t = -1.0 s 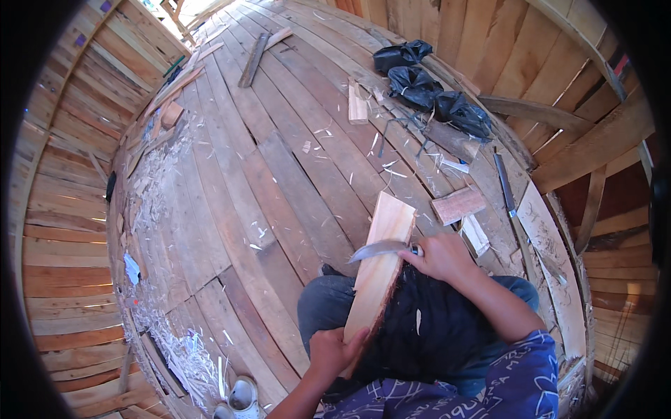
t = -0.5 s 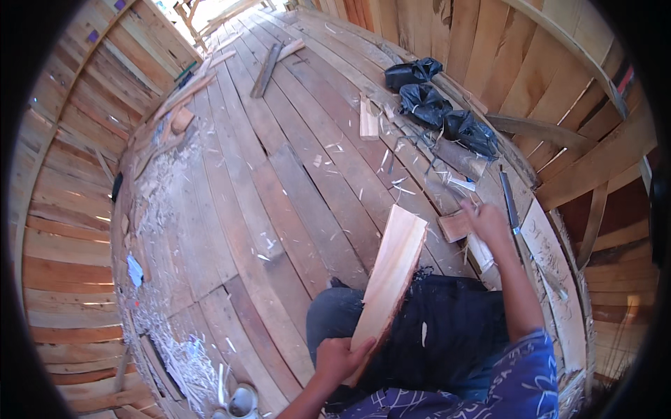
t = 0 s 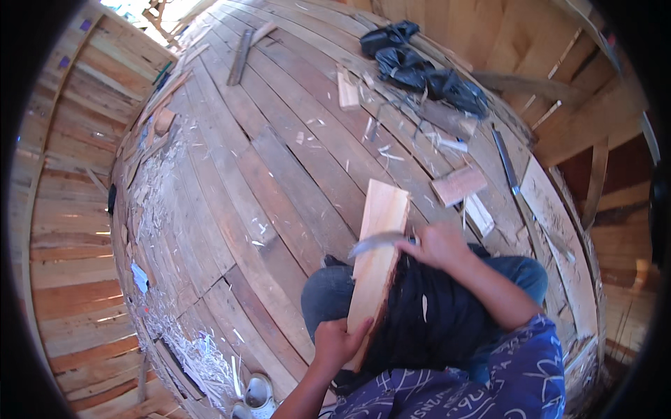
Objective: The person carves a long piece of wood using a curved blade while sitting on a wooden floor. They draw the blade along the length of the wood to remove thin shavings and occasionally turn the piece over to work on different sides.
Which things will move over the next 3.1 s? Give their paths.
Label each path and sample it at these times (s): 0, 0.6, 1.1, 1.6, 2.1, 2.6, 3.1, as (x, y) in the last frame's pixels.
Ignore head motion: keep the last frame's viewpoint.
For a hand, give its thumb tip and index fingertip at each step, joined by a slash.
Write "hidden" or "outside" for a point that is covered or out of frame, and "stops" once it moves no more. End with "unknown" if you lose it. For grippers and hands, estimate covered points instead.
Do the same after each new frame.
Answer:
long pale wooden plank with bark edge: (374, 267) (385, 263) (376, 267) (389, 265) (376, 267) stops
curved metal knife: (387, 240) (416, 196) (400, 200) (430, 184) (397, 231) (456, 143) (398, 233)
right hand: (397, 243)/(425, 240) (427, 208)/(453, 218) (418, 206)/(448, 211) (442, 192)/(461, 209) (409, 240)/(437, 238) (467, 144)/(479, 162) (409, 242)/(437, 238)

